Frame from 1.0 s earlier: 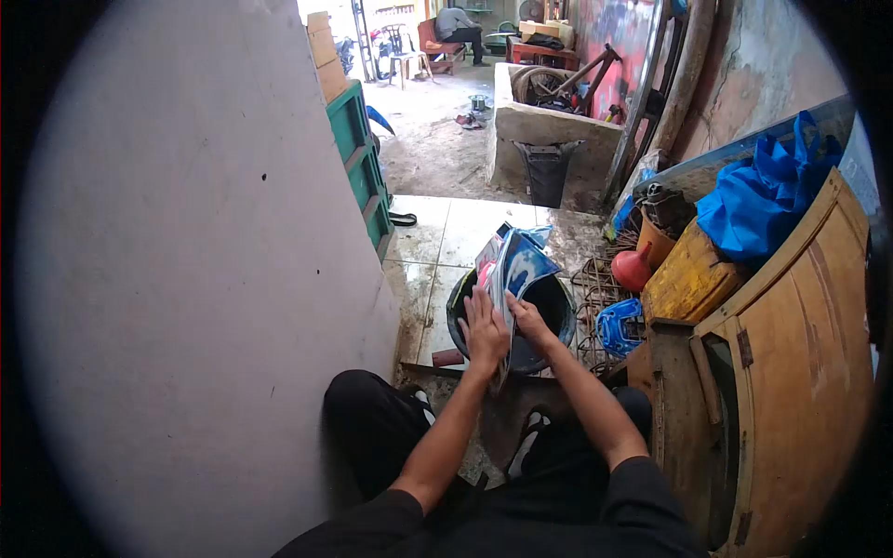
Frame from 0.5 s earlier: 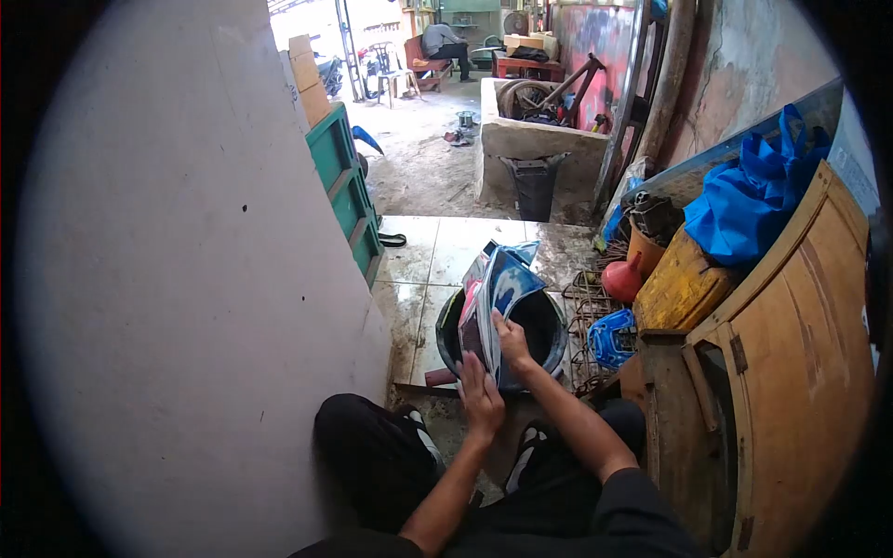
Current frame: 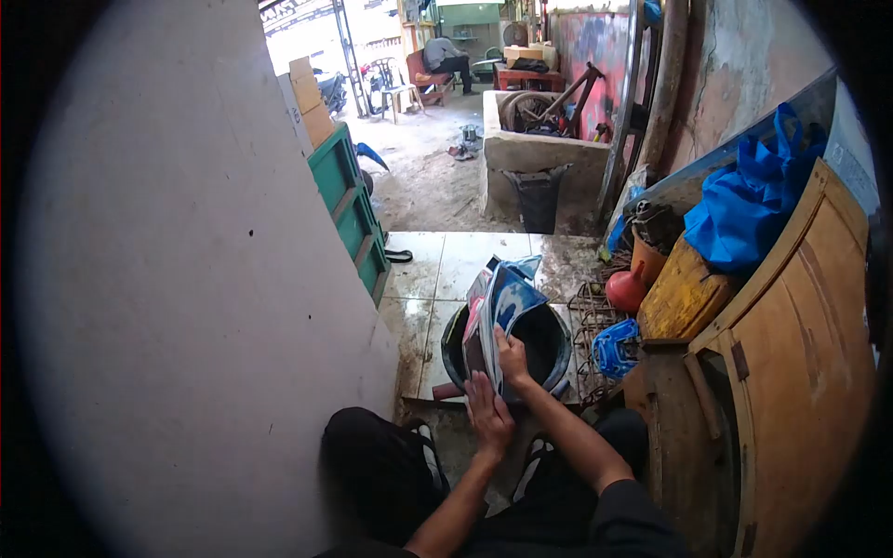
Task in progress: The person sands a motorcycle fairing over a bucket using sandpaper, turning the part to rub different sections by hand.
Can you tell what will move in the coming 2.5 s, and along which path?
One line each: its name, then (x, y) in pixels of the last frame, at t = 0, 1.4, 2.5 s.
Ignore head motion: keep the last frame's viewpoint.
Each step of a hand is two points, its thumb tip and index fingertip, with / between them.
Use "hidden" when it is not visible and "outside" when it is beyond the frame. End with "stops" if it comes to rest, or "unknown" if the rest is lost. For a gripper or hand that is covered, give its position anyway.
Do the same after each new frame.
left hand: (499, 396)/(483, 373) (502, 414)/(486, 389) (490, 372)/(476, 347)

